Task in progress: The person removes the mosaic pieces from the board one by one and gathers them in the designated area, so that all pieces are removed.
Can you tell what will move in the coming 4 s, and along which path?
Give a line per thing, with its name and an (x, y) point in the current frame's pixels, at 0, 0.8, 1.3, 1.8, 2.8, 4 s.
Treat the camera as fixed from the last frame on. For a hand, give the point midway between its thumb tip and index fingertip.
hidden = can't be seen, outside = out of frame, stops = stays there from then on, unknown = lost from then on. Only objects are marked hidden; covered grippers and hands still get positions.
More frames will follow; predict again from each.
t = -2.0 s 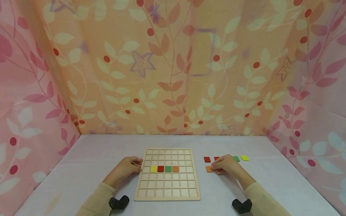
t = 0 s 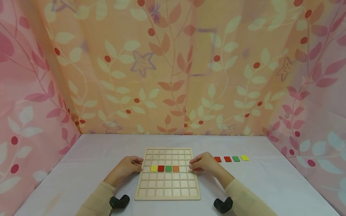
orange square tile: (176, 169) (176, 169) (176, 169) (176, 169) (176, 168) (200, 167)
right hand: (189, 167) (179, 166) (177, 168) (176, 168) (177, 167) (200, 165)

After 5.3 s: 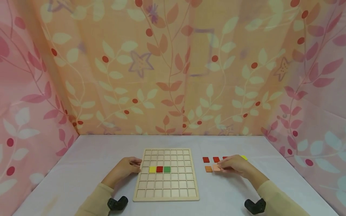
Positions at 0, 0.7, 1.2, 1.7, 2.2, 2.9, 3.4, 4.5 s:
right hand: (217, 166) (221, 166) (221, 167) (221, 167) (221, 167) (216, 162) (189, 163) (169, 166)

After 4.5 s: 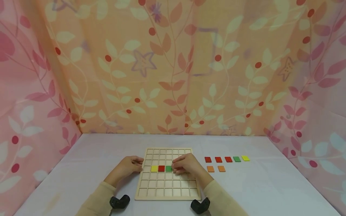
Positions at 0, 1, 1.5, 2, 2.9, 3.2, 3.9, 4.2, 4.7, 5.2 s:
green square tile: (169, 169) (169, 169) (169, 169) (169, 169) (169, 168) (169, 168) (168, 167) (169, 167) (182, 172) (197, 171)
right hand: (171, 166) (170, 167) (170, 167) (170, 168) (170, 167) (170, 167) (169, 166) (170, 166) (183, 170) (198, 169)

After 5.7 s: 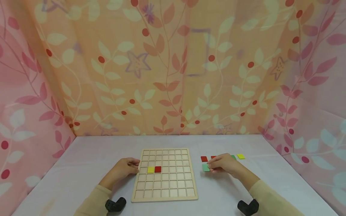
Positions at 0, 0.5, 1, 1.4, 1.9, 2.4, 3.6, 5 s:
green square tile: (206, 167) (216, 167) (223, 166) (227, 166) stops
right hand: (207, 167) (217, 166) (224, 165) (229, 165) (229, 165) (230, 166) (227, 160) (165, 168)

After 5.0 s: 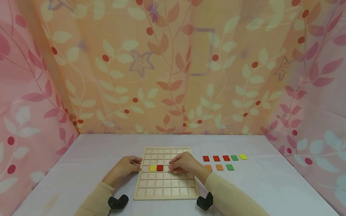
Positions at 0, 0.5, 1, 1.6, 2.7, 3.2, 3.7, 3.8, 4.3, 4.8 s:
red square tile: (160, 168) (160, 168) (160, 168) (160, 169) (160, 168) (160, 168) (166, 165) (168, 163) (180, 162) (191, 158)
right hand: (168, 167) (162, 169) (160, 168) (160, 168) (160, 166) (161, 166) (166, 163) (168, 162) (181, 160) (192, 157)

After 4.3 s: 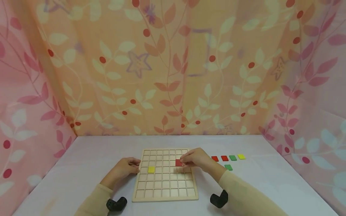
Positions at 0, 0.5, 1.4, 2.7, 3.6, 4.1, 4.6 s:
red square tile: (179, 163) (189, 159) (207, 161) (230, 162) (238, 166) stops
right hand: (180, 161) (190, 157) (208, 161) (231, 160) (239, 164) stops

